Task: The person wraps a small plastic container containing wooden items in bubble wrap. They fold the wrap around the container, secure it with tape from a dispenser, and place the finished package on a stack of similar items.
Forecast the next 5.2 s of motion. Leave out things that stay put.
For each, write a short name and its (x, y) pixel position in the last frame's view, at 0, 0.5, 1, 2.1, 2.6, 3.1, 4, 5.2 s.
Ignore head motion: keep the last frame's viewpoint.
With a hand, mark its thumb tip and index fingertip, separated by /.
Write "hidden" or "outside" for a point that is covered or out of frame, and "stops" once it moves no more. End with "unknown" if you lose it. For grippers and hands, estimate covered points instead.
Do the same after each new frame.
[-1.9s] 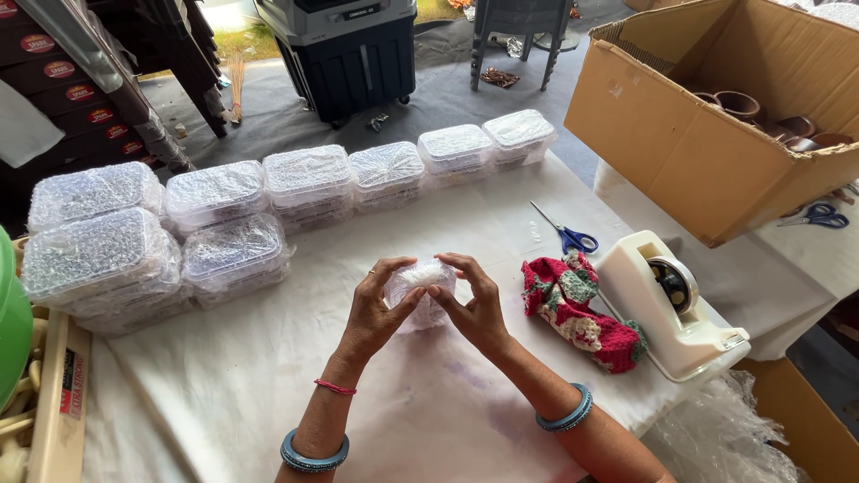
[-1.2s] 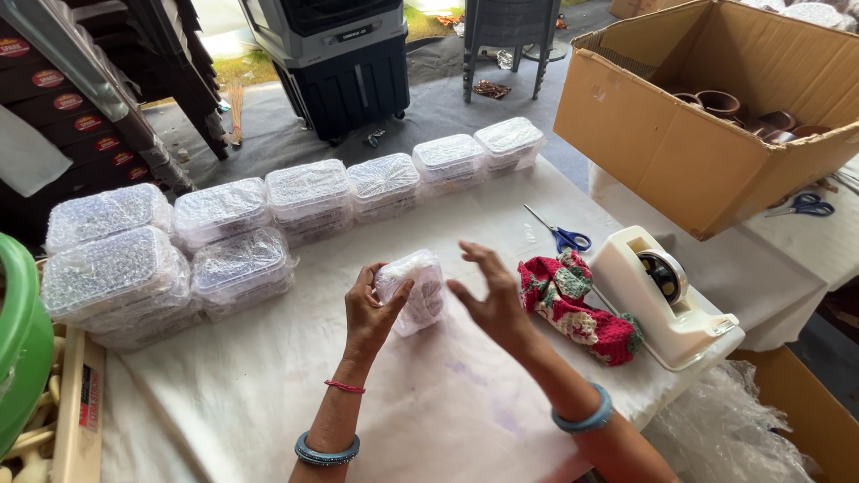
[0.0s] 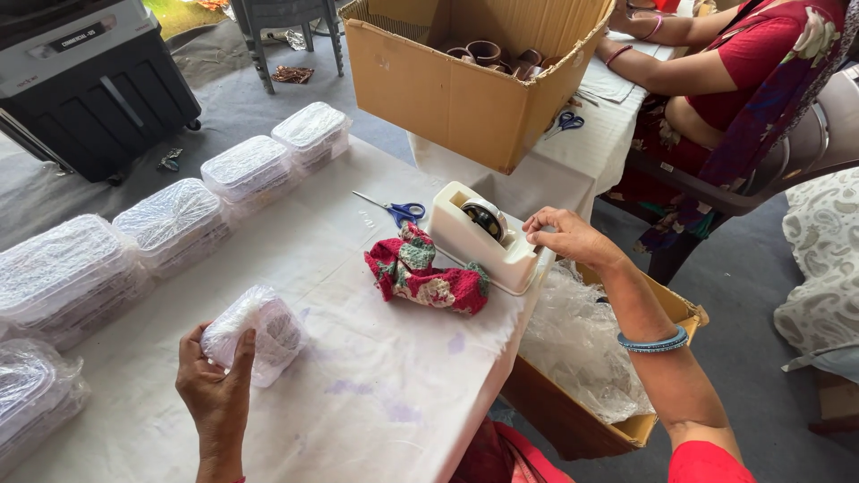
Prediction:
right hand: (528, 238)/(532, 242) (553, 244)/(556, 248) (553, 258)/(552, 262) (256, 314)/(269, 314) (258, 311)/(280, 317) (259, 320)/(271, 317) (262, 322)/(300, 330) (290, 284)/(285, 266)

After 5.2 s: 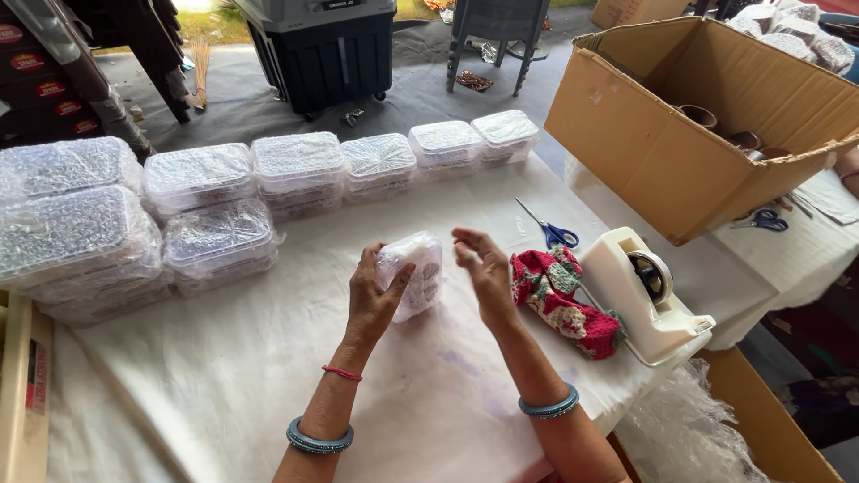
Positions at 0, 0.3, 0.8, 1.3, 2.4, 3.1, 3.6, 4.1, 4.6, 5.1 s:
left hand: (413, 265)/(392, 248) (406, 264)/(394, 241) (369, 256)/(382, 246) (386, 266)/(388, 257) (344, 258)/(350, 242) (388, 271)/(379, 245) (394, 283)/(388, 248) (389, 270)/(380, 247) (334, 253)/(346, 233) (346, 253)/(349, 235)
right hand: (457, 249)/(454, 233) (428, 268)/(435, 234) (425, 265)/(424, 253) (414, 277)/(426, 276) (439, 248)/(438, 242) (430, 249)/(429, 237) (426, 276)/(417, 272) (417, 278)/(412, 271) (436, 248)/(431, 248) (427, 262)/(417, 244)

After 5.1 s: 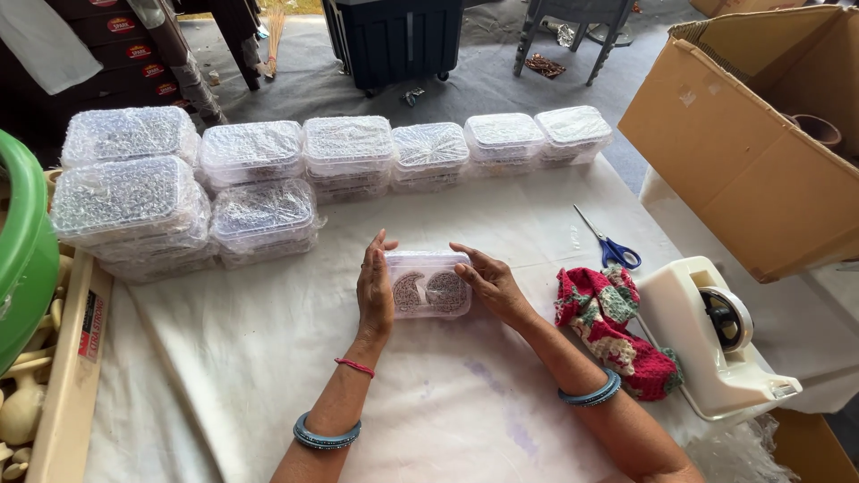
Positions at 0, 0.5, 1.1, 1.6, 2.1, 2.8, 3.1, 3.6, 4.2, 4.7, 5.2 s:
bubble-wrapped plastic container with wooden blocks: (428, 284) (430, 283) (417, 278) (417, 266) (421, 268) (426, 251) (426, 255) (419, 247) (269, 199) (244, 204) (244, 208)
left hand: (375, 250)/(382, 231) (382, 250)/(390, 239) (367, 246)/(384, 241) (367, 242)/(392, 243) (372, 243)/(394, 247) (381, 248)/(390, 251) (387, 258)/(395, 262) (373, 265)/(393, 265) (390, 265)/(406, 262) (401, 266)/(413, 275) (403, 269)/(414, 272)
right hand: (459, 268)/(451, 246) (437, 287)/(461, 238) (458, 269)/(454, 257) (457, 261)/(448, 258) (457, 263)/(449, 263) (461, 251)/(455, 262) (459, 256)/(452, 265) (463, 248)/(455, 252) (326, 187)/(330, 199) (302, 182)/(312, 198) (300, 191)/(324, 185)

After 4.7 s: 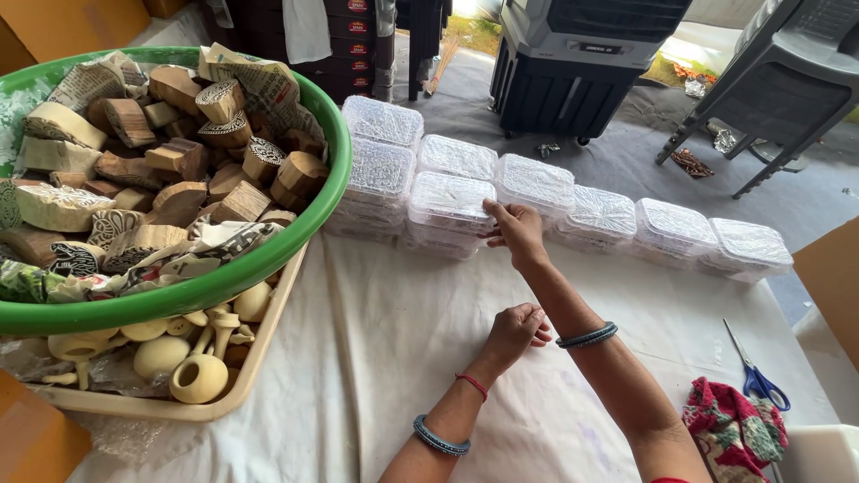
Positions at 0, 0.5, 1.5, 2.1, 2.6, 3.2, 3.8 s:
left hand: (541, 310)/(546, 323) (543, 313)/(548, 320) (541, 327)/(539, 320) (538, 317)/(539, 330) (534, 321)/(537, 331) (535, 324)/(541, 322) (532, 328)/(536, 323)
right hand: (487, 200)/(486, 217) (484, 207)/(500, 209) (424, 221)/(434, 189) (487, 253)/(486, 241) (477, 262)/(482, 240) (592, 359)/(584, 352) (587, 366)/(586, 361)

